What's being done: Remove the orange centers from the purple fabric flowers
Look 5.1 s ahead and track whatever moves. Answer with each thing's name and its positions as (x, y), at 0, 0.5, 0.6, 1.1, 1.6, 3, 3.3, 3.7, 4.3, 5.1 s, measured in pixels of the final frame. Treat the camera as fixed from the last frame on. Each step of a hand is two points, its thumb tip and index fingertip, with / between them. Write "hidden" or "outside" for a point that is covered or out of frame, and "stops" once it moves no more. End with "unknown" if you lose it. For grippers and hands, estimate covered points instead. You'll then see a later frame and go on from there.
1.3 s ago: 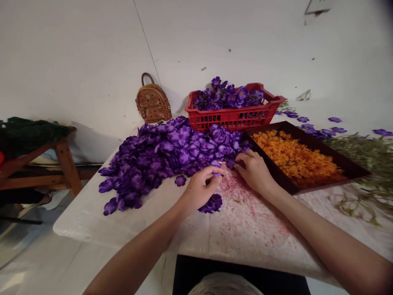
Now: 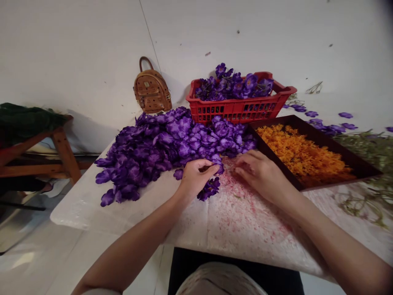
purple flower sprig: (209, 188) (211, 189) (211, 189) (216, 191) (214, 188) (213, 187) (215, 188) (217, 188) (217, 187) (171, 205)
small purple fabric petal: (219, 168) (220, 169) (220, 169) (226, 170) (222, 168) (224, 169) (224, 170) (226, 168) (226, 167) (230, 165)
orange flower center: hidden (238, 160) (238, 162) (230, 174) (225, 168) (229, 168) (228, 170) (230, 169) (227, 168) hidden
left hand: (220, 166)/(218, 171) (219, 166)/(220, 169) (220, 166)/(221, 168) (228, 170)/(229, 173) (224, 166)/(223, 172) (220, 166)/(221, 167) (224, 167)/(224, 170) (223, 170)/(226, 169) (227, 166)/(225, 172) (184, 178)/(185, 183)
right hand: (240, 167)/(235, 168) (239, 160)/(238, 163) (238, 159)/(239, 163) (227, 169)/(233, 171) (228, 171)/(227, 173) (229, 168)/(235, 178) (227, 171)/(233, 180) (229, 167)/(236, 174) (230, 164)/(232, 169) (230, 169)/(233, 173)

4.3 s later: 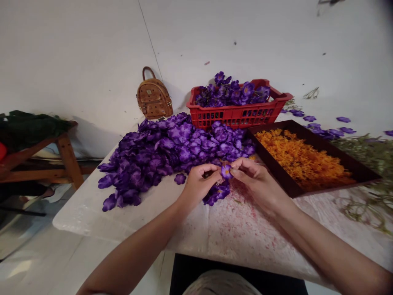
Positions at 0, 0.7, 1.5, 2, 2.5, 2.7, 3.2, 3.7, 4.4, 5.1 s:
purple flower sprig: (217, 192) (172, 210) (88, 239) (141, 208) (147, 207) (146, 214) (152, 213) (194, 197) (207, 187) (212, 190)
small purple fabric petal: (225, 171) (230, 170) (228, 173) (228, 172) (230, 172) (229, 172) (230, 171) (231, 173) (232, 159) (231, 165)
large purple fabric petal: hidden hidden hidden hidden (163, 188) (163, 187) (166, 182) (214, 170) (220, 168) (226, 170)
left hand: (227, 171)/(225, 177) (185, 183)/(186, 188) (111, 201)/(98, 202) (151, 184)/(149, 189) (156, 182)/(157, 182) (156, 189)/(158, 190) (164, 184)/(164, 189) (213, 169)/(206, 182) (221, 164)/(218, 169) (226, 165)/(222, 174)
right hand: (230, 169)/(232, 174) (229, 174)/(233, 177) (228, 179)/(233, 182) (228, 178)/(235, 182) (229, 175)/(236, 181) (228, 175)/(235, 181) (230, 174)/(236, 181) (228, 168)/(237, 175) (235, 165)/(234, 170) (232, 166)/(235, 173)

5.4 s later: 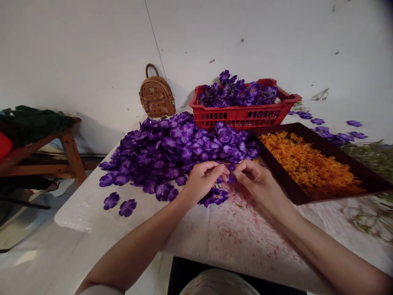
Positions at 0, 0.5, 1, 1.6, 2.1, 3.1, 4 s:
purple flower sprig: (215, 195) (219, 194) (221, 194) (219, 196) (227, 183) (229, 189) (225, 187)
left hand: (227, 167)/(228, 175) (226, 173)/(229, 174) (231, 172)/(226, 172) (234, 174)/(226, 177) (227, 169)/(227, 168) (229, 172)/(229, 175) (225, 174)/(229, 177)
right hand: (232, 171)/(237, 178) (235, 171)/(240, 178) (246, 160)/(243, 166) (225, 180)/(230, 173) (236, 168)/(243, 175) (237, 168)/(242, 177) (233, 172)/(239, 181)

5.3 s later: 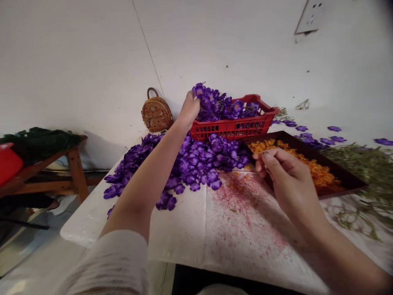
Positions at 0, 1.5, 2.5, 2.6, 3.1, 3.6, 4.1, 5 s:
green plastic stem: hidden (229, 208) (209, 191) (209, 192) (201, 180) (204, 186) hidden hidden
right hand: (263, 153)/(262, 168) (238, 199)/(235, 197) (218, 202)/(216, 207) (215, 205)/(212, 209) (217, 179)/(214, 180) (218, 173)/(216, 177) (222, 168)/(224, 174) (234, 179)/(231, 179)

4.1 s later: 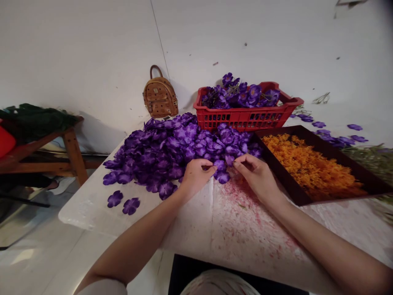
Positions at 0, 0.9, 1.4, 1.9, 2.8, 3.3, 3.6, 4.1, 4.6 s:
green plastic stem: hidden hidden (221, 186) (221, 183) hidden hidden (222, 189) (219, 186) (216, 176)
small purple fabric petal: (220, 166) (222, 169) (230, 173) (229, 174) hidden hidden hidden (229, 178) (231, 177)
left hand: (218, 165)/(217, 169) (223, 170)/(226, 169) (232, 172)/(236, 172) (232, 169)/(234, 174) (234, 174)/(236, 176) (235, 174)/(237, 175) (236, 173)/(237, 176) (234, 171)/(235, 178) (228, 174)/(230, 164)
right hand: (234, 162)/(235, 167) (245, 173)/(243, 174) (238, 172)/(240, 169) (242, 172)/(243, 173) (236, 173)/(242, 177) (238, 173)/(241, 176) (238, 174)/(240, 176) (237, 177)/(232, 182) (236, 172)/(241, 180)

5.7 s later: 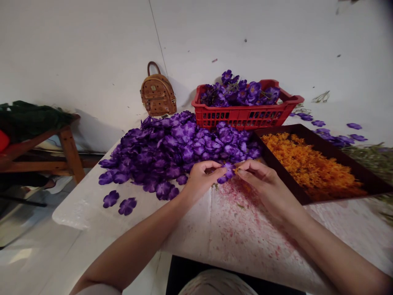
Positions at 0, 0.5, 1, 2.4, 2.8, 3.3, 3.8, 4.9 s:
green plastic stem: (214, 185) (218, 187) (218, 186) (219, 189) (208, 191) (194, 194) (180, 197) (211, 193)
small purple fabric petal: (227, 171) (230, 170) (232, 172) (237, 171) (238, 167) (238, 167) (237, 170) (236, 170)
large purple fabric petal: hidden hidden hidden hidden (163, 190) (167, 191) (198, 180) (230, 177)
left hand: (229, 169)/(225, 172) (233, 172)/(227, 174) (232, 171)/(228, 174) (234, 170)/(230, 178) (213, 180)/(214, 184) (169, 199)/(172, 198) (193, 176)/(191, 181) (227, 174)/(224, 182)
right hand: (236, 170)/(239, 178) (235, 172)/(237, 180) (237, 172)/(238, 180) (229, 178)/(234, 175) (237, 172)/(239, 178) stops

